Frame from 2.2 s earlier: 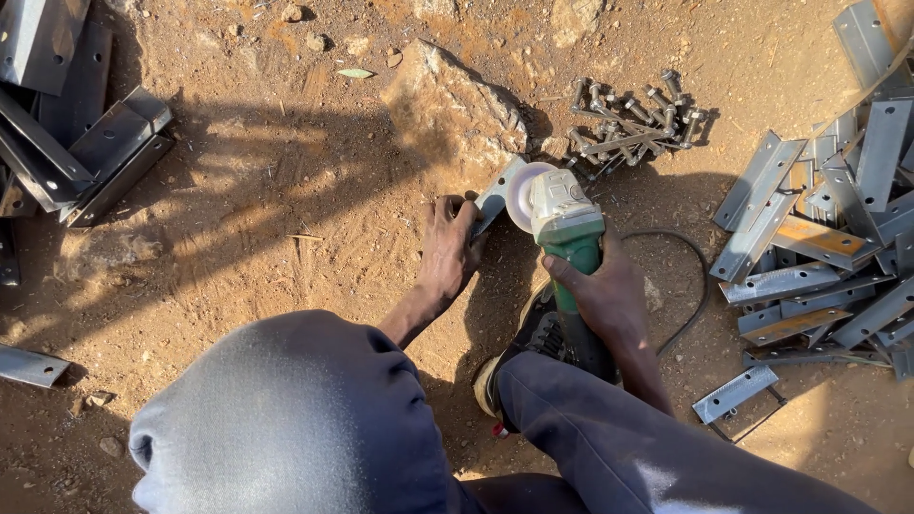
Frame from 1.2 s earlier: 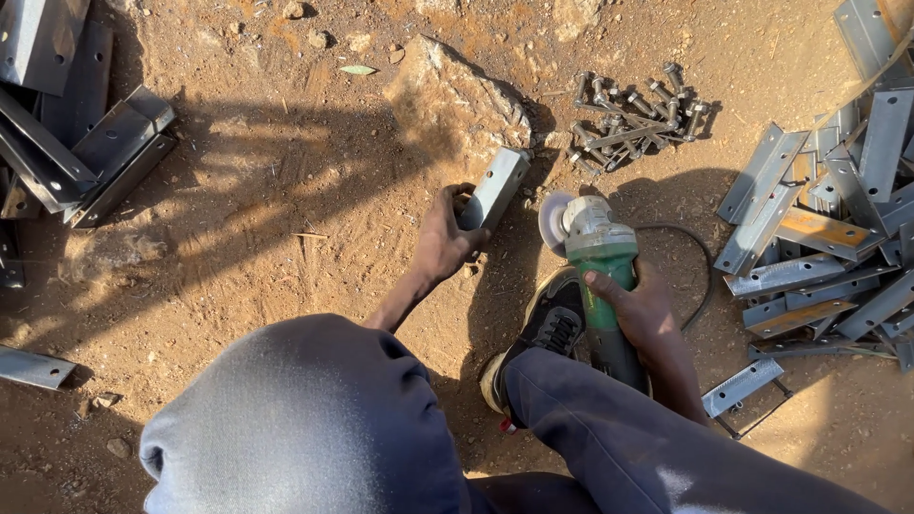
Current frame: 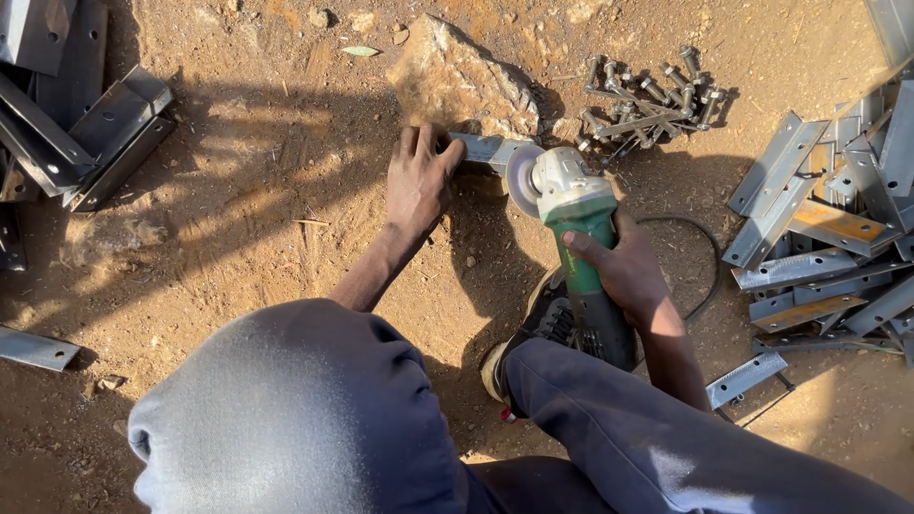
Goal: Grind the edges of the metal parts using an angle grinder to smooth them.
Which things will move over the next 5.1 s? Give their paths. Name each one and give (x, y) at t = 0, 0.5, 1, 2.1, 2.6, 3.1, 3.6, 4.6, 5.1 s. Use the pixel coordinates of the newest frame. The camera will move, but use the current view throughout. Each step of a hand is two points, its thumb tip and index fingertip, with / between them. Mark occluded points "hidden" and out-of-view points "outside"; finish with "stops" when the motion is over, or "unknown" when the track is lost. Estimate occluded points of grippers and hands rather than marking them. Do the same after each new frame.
green angle grinder: (581, 226) (586, 262) (588, 255) (594, 273) (583, 273) (572, 268) (589, 266) (576, 250) (578, 233)
grey steel angle bracket: (488, 153) (484, 154) (485, 153) (739, 155) hidden hidden hidden hidden hidden
rust-streaked steel angle bracket: (114, 120) (114, 120) (114, 120) (114, 120) (117, 121) (273, 137) (481, 139) (491, 167) (497, 177)
left hand: (446, 167)/(456, 150) (453, 163)/(454, 155) (457, 181)/(461, 143) (660, 259)/(698, 166) (87, 143)/(81, 127) (244, 150)/(252, 130) (470, 189)/(450, 144) (469, 217)/(465, 175) (475, 216)/(476, 197)
right hand: (556, 234)/(583, 205) (569, 275)/(591, 245) (561, 267)/(616, 214) (578, 286)/(599, 261) (563, 286)/(600, 252) (544, 283)/(594, 242) (563, 273)/(606, 247) (544, 260)/(606, 212) (544, 249)/(605, 204)

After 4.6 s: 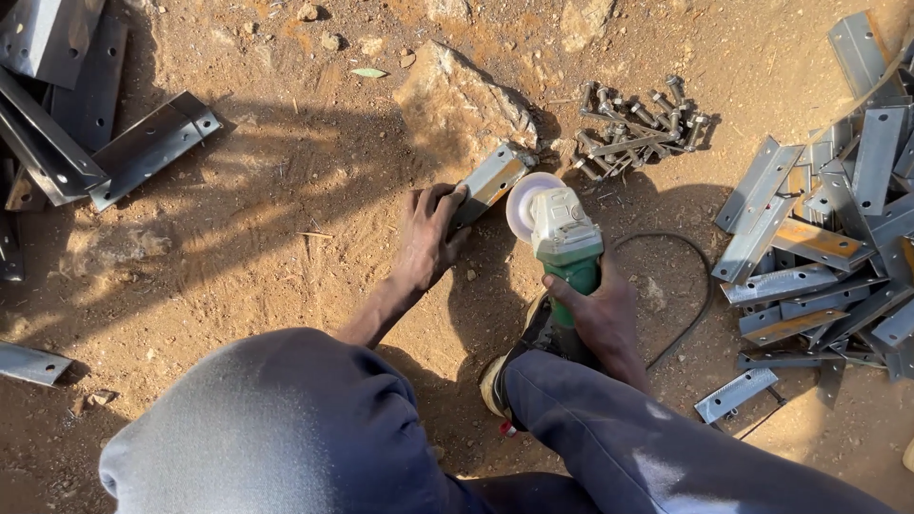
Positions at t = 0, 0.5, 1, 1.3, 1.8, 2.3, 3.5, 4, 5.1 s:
green angle grinder: (571, 263) (573, 247) (601, 255) (594, 236) (603, 242) (604, 242) (596, 242) (590, 252) (580, 271)
rust-streaked steel angle bracket: (486, 186) (491, 196) (498, 203) (496, 207) (497, 209) (497, 209) (486, 155) stops
left hand: (466, 232)/(463, 192) (471, 232)/(472, 214) (470, 232)/(471, 222) (474, 232)/(475, 223) (473, 230)/(484, 218) (469, 232)/(470, 227) (473, 166)/(476, 143) (467, 159)/(480, 132) (467, 177)/(469, 145)
right hand: (541, 272)/(598, 227) (541, 261)/(597, 220) (588, 260)/(606, 254) (579, 247)/(593, 240) (594, 246)/(599, 240) (593, 251)/(597, 244) (580, 244)/(581, 234) (589, 262)/(585, 250) (556, 296)/(580, 262)

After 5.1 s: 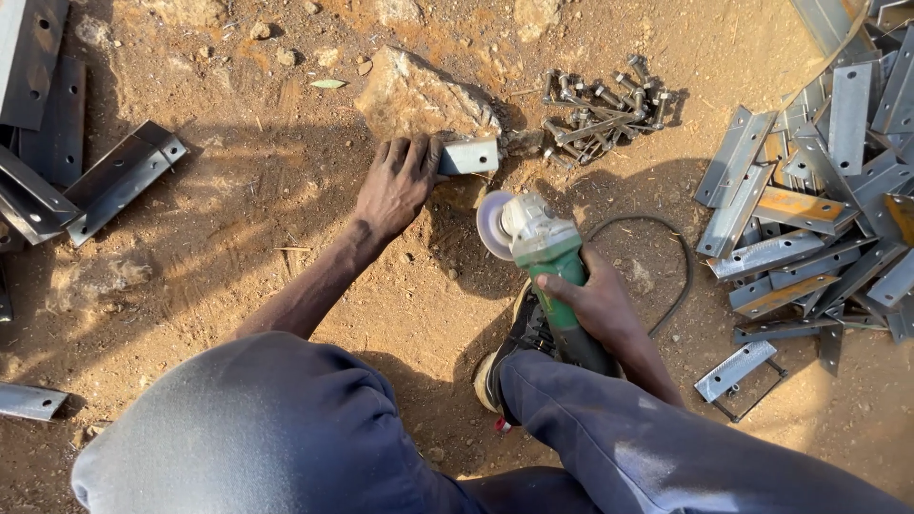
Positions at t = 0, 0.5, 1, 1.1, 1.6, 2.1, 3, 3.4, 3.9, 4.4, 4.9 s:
rust-streaked steel angle bracket: (454, 157) (567, 85) hidden hidden hidden hidden (835, 289) stops
grey steel angle bracket: (121, 180) (121, 180) (103, 180) (96, 165) (121, 180) (139, 197) (447, 210) (447, 210) (459, 207) (464, 182) (466, 195)
left hand: (435, 179)/(434, 147) (534, 129)/(524, 109) (121, 190)/(95, 160) (103, 181)/(85, 156) (116, 210)/(116, 188) (193, 205)/(125, 172) (446, 237)/(435, 207) (456, 232)/(442, 213) (455, 222)/(444, 210) (463, 205)/(452, 201) (466, 223)/(451, 217)
right hand: (527, 290)/(554, 254) (531, 283)/(554, 267) (549, 290)/(562, 273) (542, 286)/(554, 269) (548, 287)/(561, 264) (547, 287)/(562, 266) (530, 268)/(572, 218) (514, 269)/(547, 226) (538, 276)/(579, 235) (527, 278)/(566, 237) (523, 267)/(577, 214)

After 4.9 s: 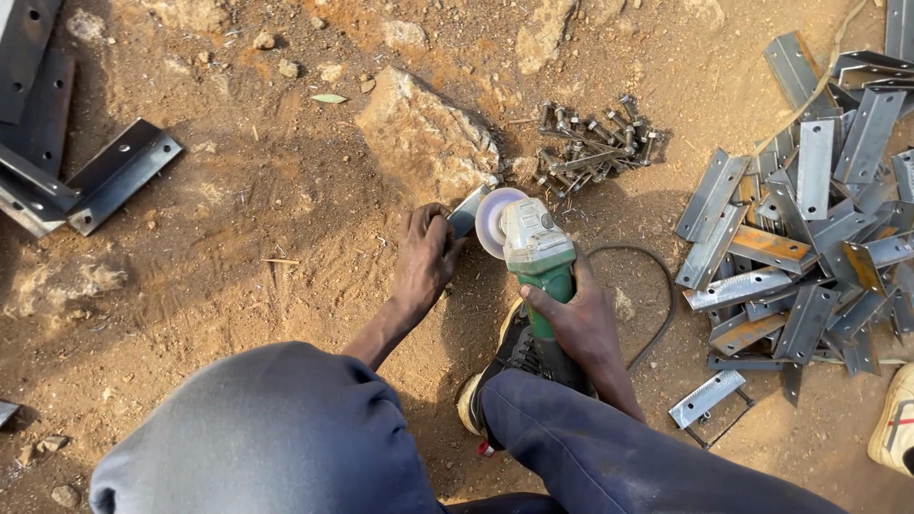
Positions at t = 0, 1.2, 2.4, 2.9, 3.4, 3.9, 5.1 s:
green angle grinder: (544, 273) (563, 291) (533, 258) (547, 302) (536, 292) (538, 309) (534, 311)
grey steel angle bracket: (464, 216) (421, 202) (428, 211) (438, 209) (439, 210) (440, 210) (832, 130)
left hand: (461, 242)/(447, 236) (421, 197)/(412, 198) (421, 224)/(409, 199) (422, 222)/(416, 200) (427, 221)/(418, 202) (431, 223)/(420, 203) (514, 225)/(524, 206)
right hand: (520, 290)/(571, 240) (546, 306)/(566, 300) (523, 273)/(551, 235) (529, 322)/(565, 284) (515, 315)/(546, 269) (520, 329)/(558, 279) (519, 330)/(549, 288)

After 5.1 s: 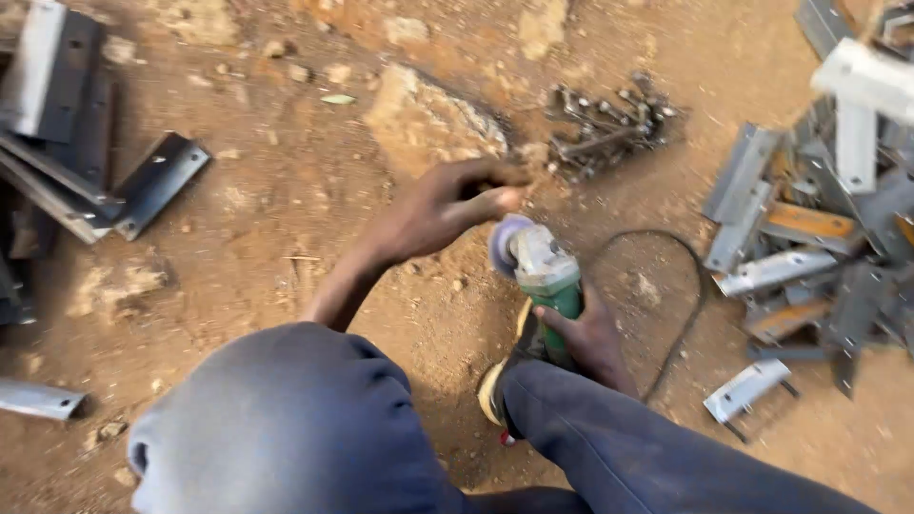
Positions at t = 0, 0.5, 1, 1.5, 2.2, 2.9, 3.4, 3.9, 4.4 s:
green angle grinder: (551, 291) (543, 283) (575, 290) (579, 266) (600, 267) (542, 244) (557, 253) (552, 239) (544, 235)
grey steel angle bracket: (868, 79) (792, 118) stops
dark steel angle bracket: (158, 184) (158, 184) (158, 184) (158, 184) (463, 176) (452, 187) (463, 187) (460, 187) (461, 201)
left hand: (515, 195)/(528, 178) (560, 310)/(562, 303) (523, 292)/(511, 266) (215, 173)/(130, 136) (450, 186)/(450, 181) (444, 223)/(439, 189) (448, 219)/(443, 190) (448, 220)/(442, 192) (439, 223)/(445, 210)
right hand: (536, 309)/(568, 268) (523, 302)/(565, 253) (542, 380)/(587, 334) (556, 315)/(582, 297) (570, 313)/(583, 296) (515, 291)/(559, 265) (529, 304)/(566, 286) (522, 295)/(555, 275) (529, 293)/(571, 264)

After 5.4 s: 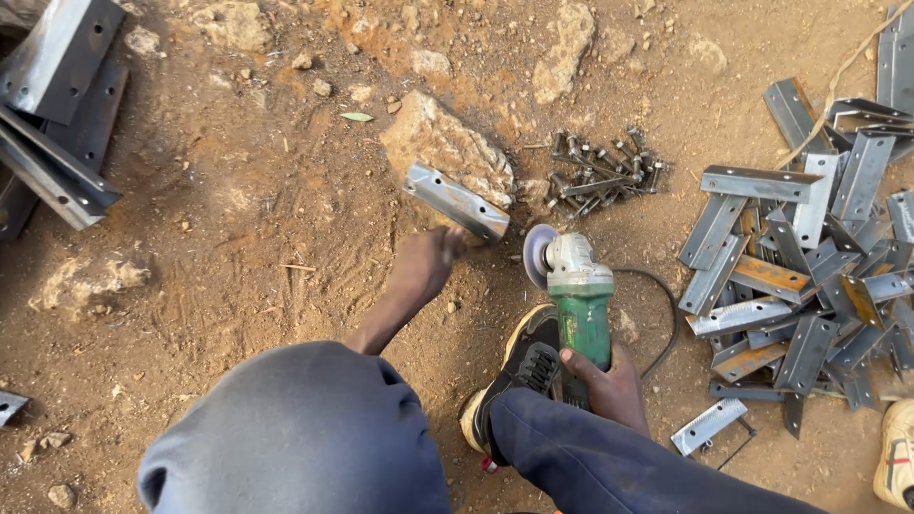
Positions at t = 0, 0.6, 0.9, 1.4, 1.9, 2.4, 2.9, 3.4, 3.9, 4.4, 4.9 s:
green angle grinder: (581, 298) (539, 302) (541, 296) (546, 319) (543, 286) (548, 296) (548, 300) (542, 295) (575, 312) (554, 303) (563, 299)
left hand: (456, 232)/(455, 254) (440, 222)/(435, 203) (438, 217)/(434, 200) (439, 229)/(427, 203) (435, 221)/(429, 216) (436, 221)/(430, 212) (439, 218)/(429, 211) (441, 215)/(432, 210) (438, 258)/(422, 229) (435, 88)/(429, 80) (449, 104)/(439, 117)
right hand: (565, 352)/(576, 346) (525, 356)/(546, 345) (520, 350)/(541, 344) (531, 369)/(552, 352) (515, 340)/(537, 322) (520, 350)/(550, 332) (530, 351)/(556, 334) (524, 346)/(554, 317) (567, 354)/(575, 333) (541, 351)/(551, 347) (548, 345)/(558, 327)

